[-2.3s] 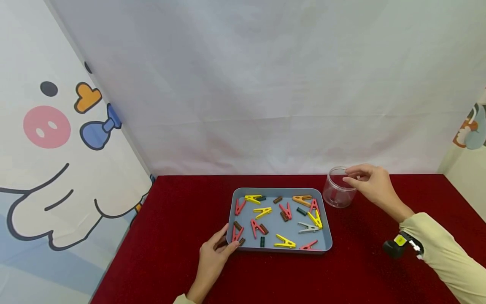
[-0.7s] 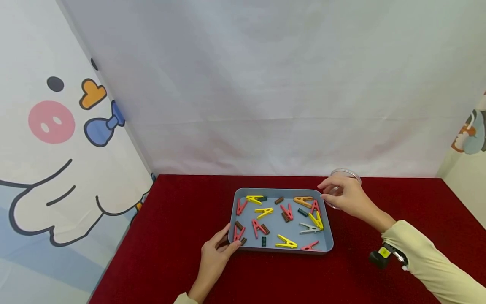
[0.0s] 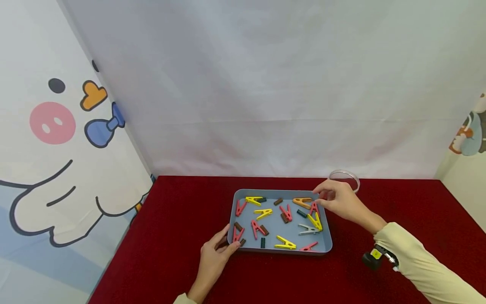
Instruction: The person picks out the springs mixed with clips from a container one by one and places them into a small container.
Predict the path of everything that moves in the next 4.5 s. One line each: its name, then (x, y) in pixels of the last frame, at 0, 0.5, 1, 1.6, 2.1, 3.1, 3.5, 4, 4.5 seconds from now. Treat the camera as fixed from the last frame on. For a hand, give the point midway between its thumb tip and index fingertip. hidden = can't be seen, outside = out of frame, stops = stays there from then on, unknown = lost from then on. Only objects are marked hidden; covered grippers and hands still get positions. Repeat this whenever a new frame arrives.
right hand: (308, 195) (303, 198) (299, 202) (296, 204) (293, 208) stops

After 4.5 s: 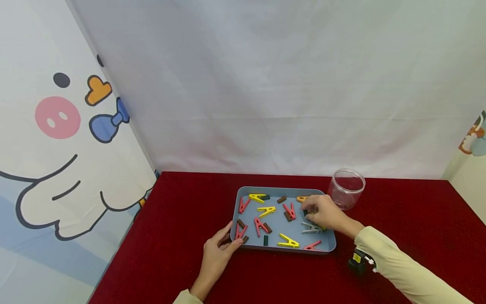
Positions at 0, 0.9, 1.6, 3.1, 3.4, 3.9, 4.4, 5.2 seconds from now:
dark green spring: (305, 212) (307, 211) (308, 210) (314, 204) (314, 204) (316, 202) (320, 199) (326, 193)
right hand: (296, 209) (299, 209) (300, 208) (307, 203) (308, 203) (309, 201) (312, 198) (320, 194)

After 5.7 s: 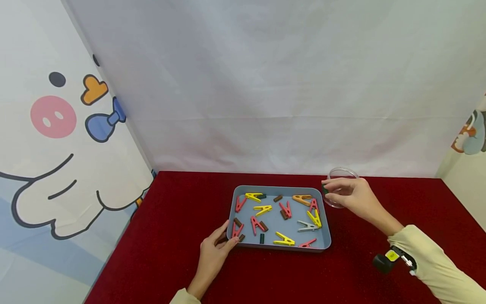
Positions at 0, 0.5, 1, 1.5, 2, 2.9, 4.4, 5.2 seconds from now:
dark green spring: (325, 189) (328, 186) (333, 183) (339, 180) (341, 179) (346, 179) (332, 204) (332, 204)
right hand: (318, 190) (320, 187) (325, 184) (330, 180) (331, 179) (336, 178) (323, 181) (310, 189)

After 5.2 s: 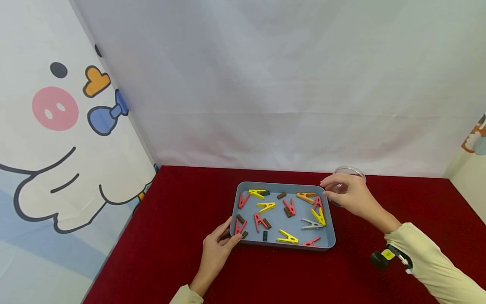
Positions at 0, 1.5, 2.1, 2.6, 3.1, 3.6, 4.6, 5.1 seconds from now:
right hand: (315, 187) (297, 199) (292, 202) (289, 204) (284, 207) (279, 208) stops

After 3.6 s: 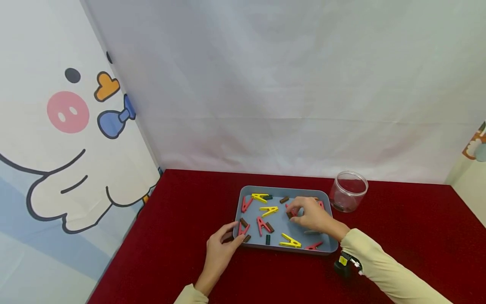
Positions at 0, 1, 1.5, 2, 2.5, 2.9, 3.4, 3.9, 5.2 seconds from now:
brown spring: (290, 216) (291, 217) (291, 217) (295, 215) (299, 214) (302, 213) (307, 212) (312, 210) (326, 204)
right hand: (282, 212) (281, 214) (283, 212) (287, 213) (292, 211) (296, 212) (300, 210) (304, 210) (318, 202)

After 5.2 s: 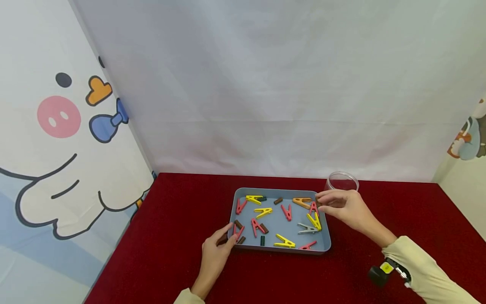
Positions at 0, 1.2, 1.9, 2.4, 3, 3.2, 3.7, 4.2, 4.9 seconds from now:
brown spring: (318, 203) (328, 193) (335, 186) (338, 184) (340, 183) (340, 183) (340, 184) hidden hidden
right hand: (311, 202) (320, 193) (326, 186) (328, 184) (330, 184) (330, 184) (330, 184) (329, 183) (319, 186)

